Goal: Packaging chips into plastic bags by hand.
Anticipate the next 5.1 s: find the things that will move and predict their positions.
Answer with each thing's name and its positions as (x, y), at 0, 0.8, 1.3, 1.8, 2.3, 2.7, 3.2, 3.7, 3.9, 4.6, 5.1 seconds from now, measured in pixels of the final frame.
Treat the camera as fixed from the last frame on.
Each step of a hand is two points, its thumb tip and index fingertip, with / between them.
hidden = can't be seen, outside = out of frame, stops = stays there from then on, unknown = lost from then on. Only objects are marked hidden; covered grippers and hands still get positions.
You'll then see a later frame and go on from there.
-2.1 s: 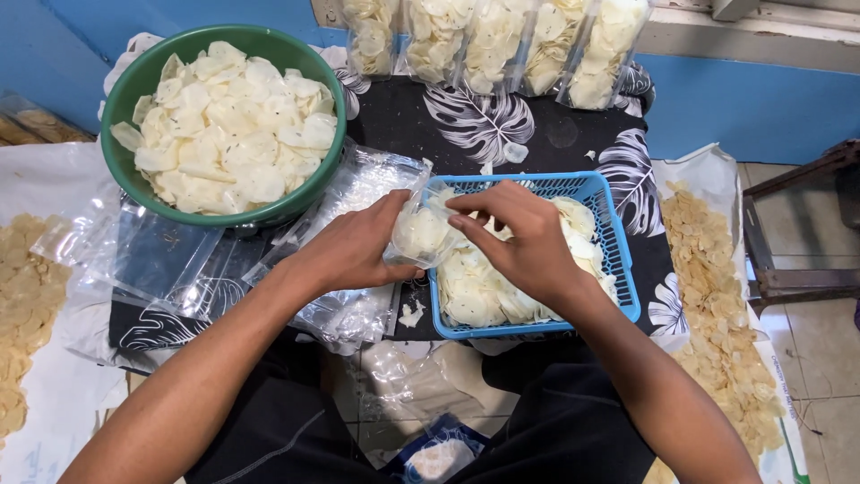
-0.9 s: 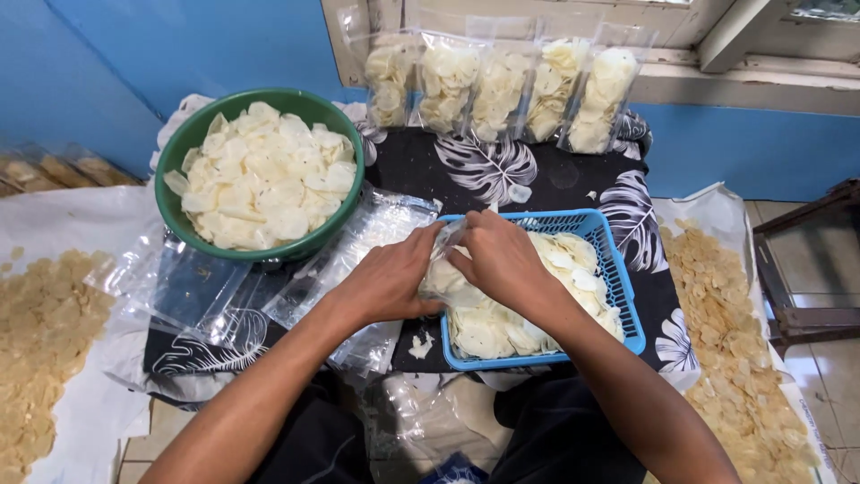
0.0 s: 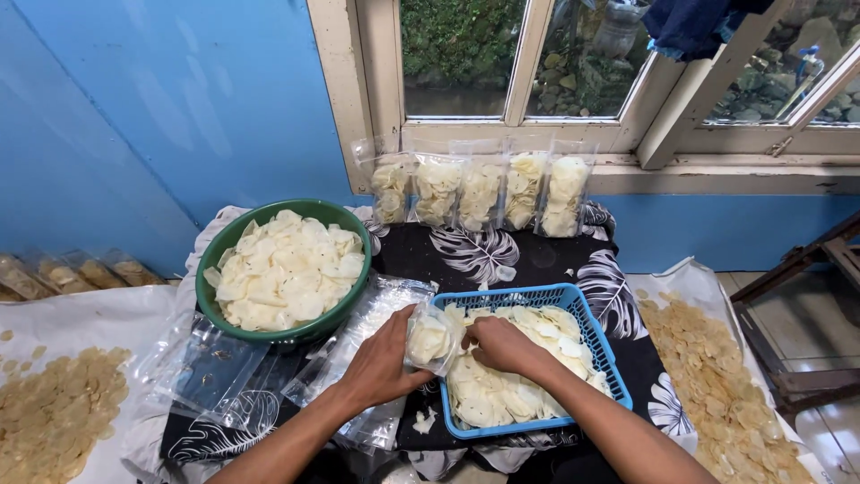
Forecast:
right hand: (483, 352)/(470, 348) (482, 332)/(483, 330) (458, 302)/(457, 295) (442, 324)/(449, 325) (480, 331)/(475, 321) (478, 317)/(475, 303) (458, 313)/(454, 312) (449, 328)/(447, 326) (451, 331)/(452, 336) (466, 295)/(457, 291) (477, 368)/(477, 352)

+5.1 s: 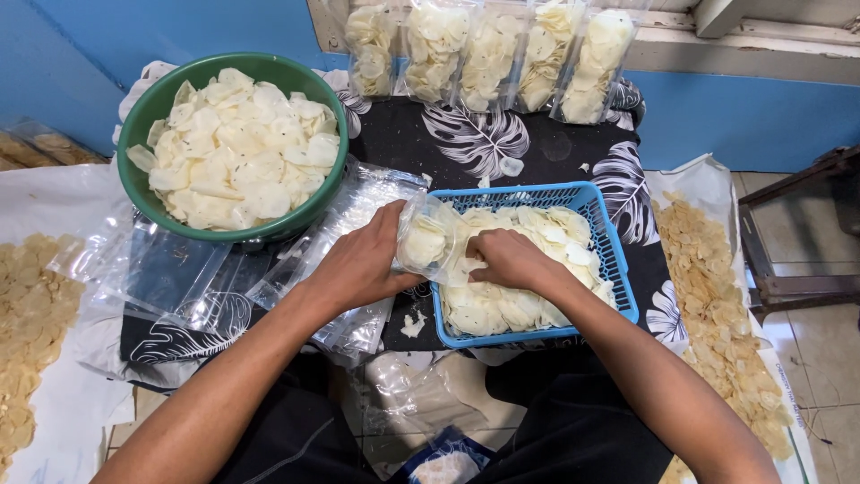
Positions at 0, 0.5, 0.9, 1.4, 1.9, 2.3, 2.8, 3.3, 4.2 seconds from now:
round white chip: hidden hidden hidden (491, 190) (443, 222) hidden hidden hidden hidden
right hand: (474, 277)/(475, 259) (501, 251)/(495, 241) (477, 271)/(475, 250) (493, 206)/(498, 176) (452, 232)/(456, 238) (422, 246)/(427, 252) (506, 199)/(474, 207) (478, 246)/(475, 231) (466, 243)/(457, 244)

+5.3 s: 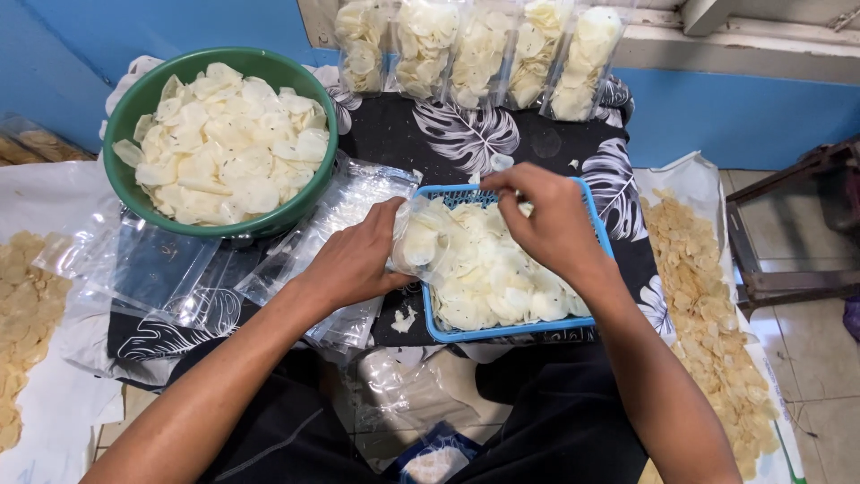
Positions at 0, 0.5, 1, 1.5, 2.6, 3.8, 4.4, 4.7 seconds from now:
round white chip: hidden hidden hidden (497, 168) (432, 236) hidden hidden hidden
left hand: (408, 274)/(403, 200) (408, 279)/(387, 211) (426, 289)/(411, 212) (420, 263)/(397, 195) (418, 262)/(398, 208) (402, 267)/(379, 218) (401, 272)/(383, 217) (397, 273)/(386, 218)
right hand: (504, 195)/(485, 190) (504, 278)/(489, 271) (501, 257)/(505, 251) (512, 179)/(513, 151) (443, 239)/(435, 232) (518, 231)/(516, 229) (444, 244)/(434, 234) (439, 267)/(427, 272)

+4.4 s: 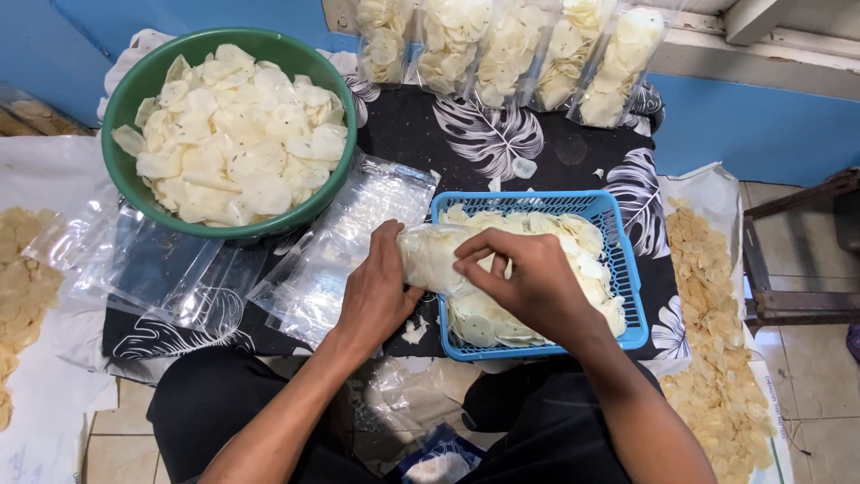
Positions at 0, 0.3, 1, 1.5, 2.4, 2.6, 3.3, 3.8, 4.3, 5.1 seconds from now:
right hand: (470, 266)/(460, 255) (462, 290)/(448, 293) (515, 251)/(508, 228) (513, 246)/(517, 237) (460, 272)/(451, 276) (469, 294)/(451, 297) (482, 279)/(459, 288) (460, 309)/(453, 311) (450, 314)/(437, 243) (458, 309)/(442, 255)

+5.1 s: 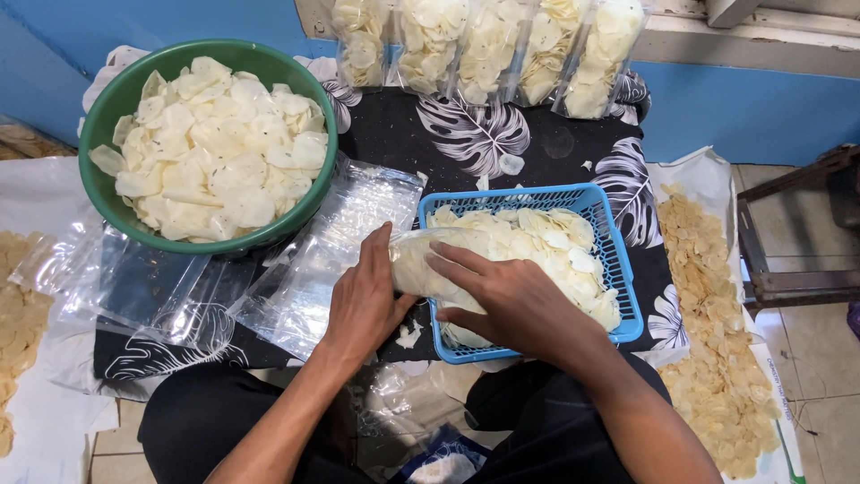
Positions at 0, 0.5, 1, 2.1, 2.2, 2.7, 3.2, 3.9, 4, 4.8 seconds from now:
left hand: (409, 291)/(389, 224) (401, 290)/(378, 233) (402, 291)/(383, 237) (405, 293)/(389, 237) (406, 294)/(389, 237) (404, 291)/(387, 238) (405, 291)/(387, 238) (413, 300)/(377, 247) (410, 302)/(380, 251) (422, 306)/(389, 250)
right hand: (447, 313)/(427, 259) (488, 252)/(483, 231) (494, 226)/(489, 223) (439, 276)/(426, 271) (439, 266)/(429, 260) (491, 266)/(488, 242) (496, 241)/(489, 227) (447, 265)/(448, 249) (441, 279)/(439, 264) (454, 283)/(446, 280)

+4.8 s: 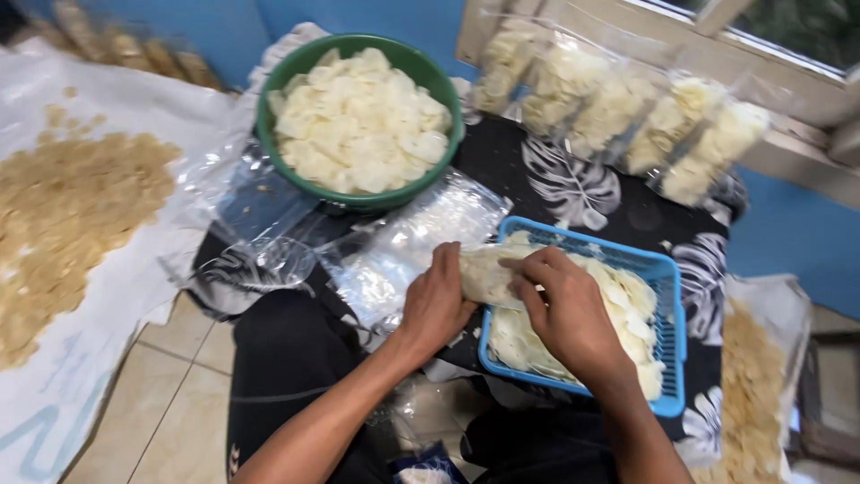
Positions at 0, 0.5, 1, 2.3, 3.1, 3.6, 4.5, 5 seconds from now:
left hand: (467, 304)/(456, 245) (458, 295)/(453, 242) (457, 299)/(455, 243) (454, 286)/(453, 229) stops
right hand: (518, 282)/(510, 278) (501, 277)/(489, 266) (507, 280)/(501, 288) (592, 251)/(595, 241) (545, 296)/(543, 259) (539, 293)/(533, 264) (567, 280)/(564, 279) (572, 256)/(580, 246)

